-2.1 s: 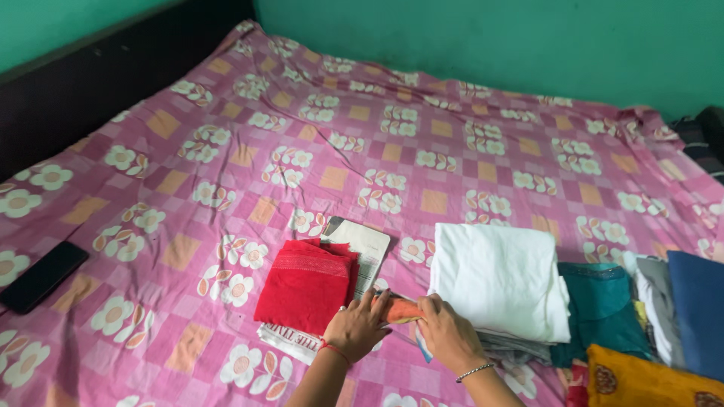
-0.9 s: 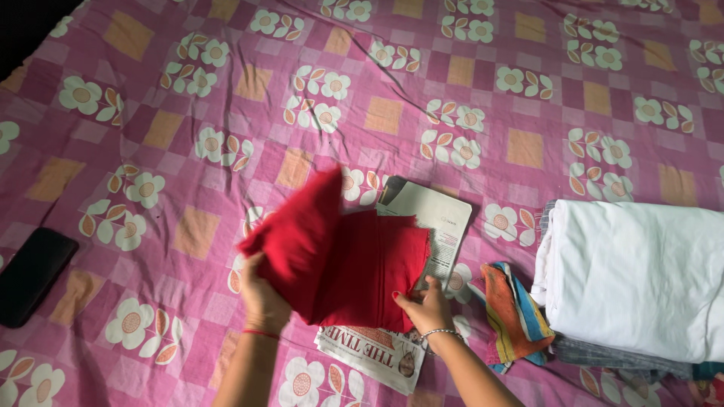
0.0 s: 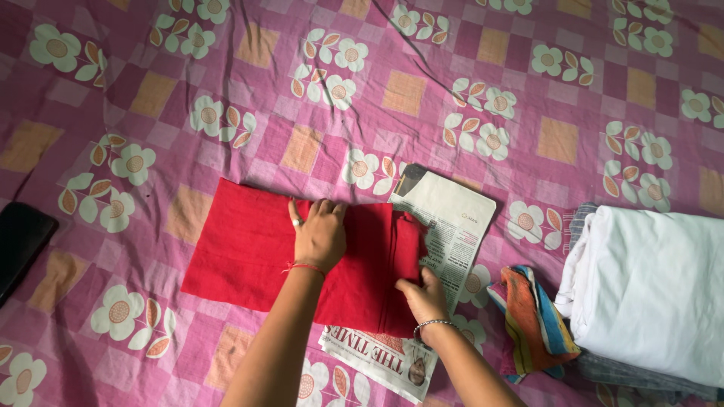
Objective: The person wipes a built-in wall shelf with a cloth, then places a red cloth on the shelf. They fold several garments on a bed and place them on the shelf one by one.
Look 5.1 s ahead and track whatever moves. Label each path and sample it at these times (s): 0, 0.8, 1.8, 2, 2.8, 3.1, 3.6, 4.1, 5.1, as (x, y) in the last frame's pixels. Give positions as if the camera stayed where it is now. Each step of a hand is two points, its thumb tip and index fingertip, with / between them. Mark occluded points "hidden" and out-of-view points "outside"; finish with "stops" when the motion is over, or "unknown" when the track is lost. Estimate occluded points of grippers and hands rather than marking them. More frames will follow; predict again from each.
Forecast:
red cloth: (296, 254) (293, 273) (304, 322) (300, 325) (296, 330) (289, 319) (291, 317) (229, 286) (308, 284)
left hand: (337, 229)/(341, 198) (312, 339)/(322, 316) (283, 335)/(268, 336) (233, 315)/(213, 299) (233, 315)/(199, 283) (330, 381)/(317, 334) (340, 327)/(333, 305) (198, 271)/(201, 261) (95, 270)/(91, 249)
right hand: (398, 282)/(404, 274) (368, 288)/(365, 285) (389, 319)/(389, 306) (426, 295)/(431, 281) outside/(332, 400) (381, 401)/(366, 393) (381, 356)/(383, 339) (366, 343)/(378, 323) (576, 264)/(565, 258)

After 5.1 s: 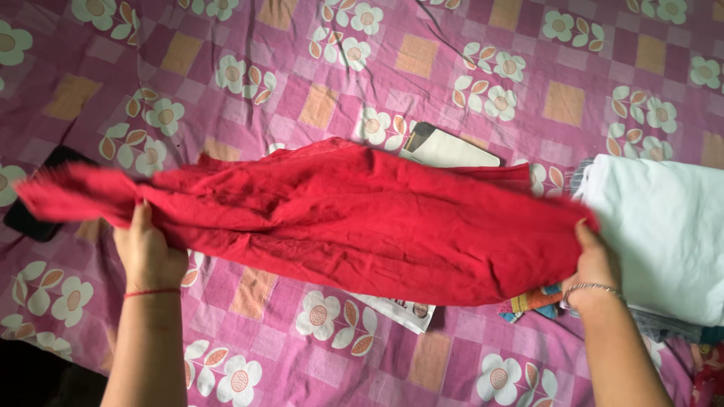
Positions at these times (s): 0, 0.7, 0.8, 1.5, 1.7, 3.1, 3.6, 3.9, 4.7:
red cloth: (328, 220) (371, 239) (382, 244) outside outside hidden hidden hidden hidden
left hand: (144, 201)/(141, 184) (177, 195)/(189, 191) (167, 179)/(182, 171) outside unknown
right hand: (578, 217)/(569, 216) (564, 277)/(562, 262) (619, 272)/(609, 259) unknown

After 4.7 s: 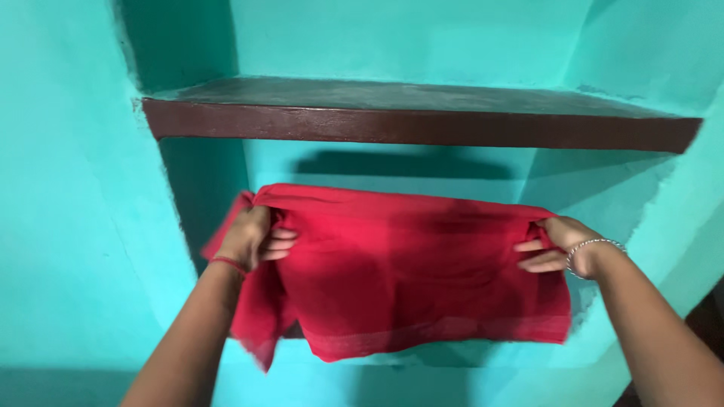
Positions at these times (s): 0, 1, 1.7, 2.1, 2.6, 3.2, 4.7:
red cloth: (402, 269) (375, 299) (369, 300) (345, 311) (353, 300) (361, 301) (346, 293)
left hand: (265, 208)/(280, 216) (259, 309)/(254, 298) (316, 287)/(319, 269) (407, 274)/(406, 263) (429, 255)/(430, 241) (456, 269)/(449, 264) (460, 268)/(458, 257)
right hand: (543, 224)/(531, 229) (490, 311)/(490, 302) (452, 302)/(453, 283) (441, 327)/(451, 303) (438, 333)/(443, 311) (436, 333)/(440, 311) (464, 331)/(469, 312)

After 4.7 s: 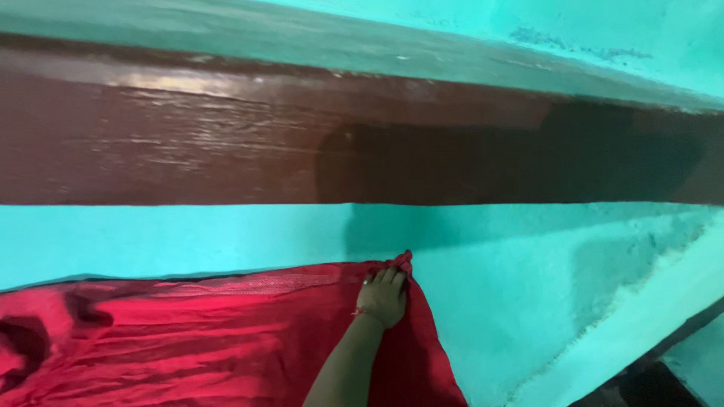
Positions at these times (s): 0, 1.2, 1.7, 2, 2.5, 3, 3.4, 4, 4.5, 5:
red cloth: (226, 350) (225, 391) outside (264, 400) (238, 387) (215, 400) outside (174, 398) (191, 390) (203, 373)
left hand: (402, 295)/(400, 275) (237, 354)/(221, 323) (246, 380)/(236, 342) (282, 339)/(264, 309) (241, 335)/(231, 303) outside/(294, 386) outside outside outside outside/(24, 287)
right hand: (406, 389)/(414, 355) (363, 375)/(376, 337) (367, 345)/(376, 323) (397, 331)/(408, 306) (387, 315)/(400, 288) (341, 385)/(349, 343) (354, 366)/(376, 332) outside/(112, 365) outside/(93, 376) outside/(112, 387)

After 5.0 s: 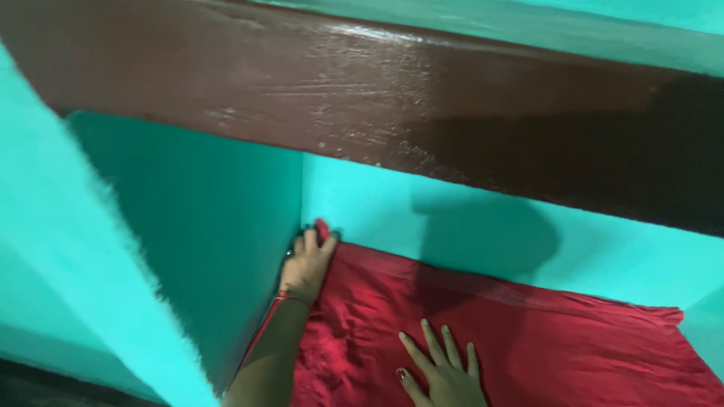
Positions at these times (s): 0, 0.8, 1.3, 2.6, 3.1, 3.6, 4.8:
red cloth: (492, 345) (482, 357) (490, 371) (465, 395) (472, 370) (455, 349) (485, 355)
left hand: (319, 255)/(335, 234) (386, 334)/(377, 301) (321, 337)/(301, 304) (436, 405)/(424, 357) (312, 340)/(286, 297) (459, 299)/(464, 276) (465, 374)/(437, 330)
right hand: (401, 376)/(405, 334) (417, 376)/(420, 334) (424, 371)/(432, 327) outside/(521, 370) outside/(657, 386) (485, 341)/(484, 303) (552, 383)/(573, 343)

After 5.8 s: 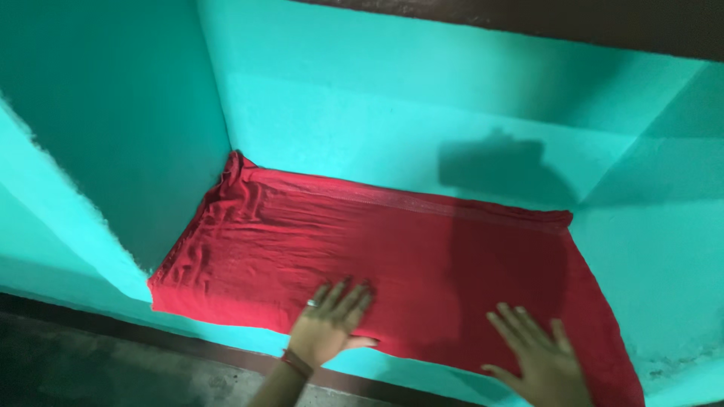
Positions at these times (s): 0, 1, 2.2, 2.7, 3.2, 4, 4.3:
red cloth: (396, 277) (410, 252) (408, 289) (405, 282) (407, 284) (409, 275) (405, 273)
left hand: (377, 341)/(367, 289) (253, 313)/(248, 230) (307, 223)/(286, 199) (329, 238)/(329, 215) (291, 200)/(277, 189) (301, 197)/(284, 178) (314, 215)/(294, 194)
right hand: (484, 369)/(491, 307) (572, 358)/(586, 280) (431, 271)/(453, 246) stops

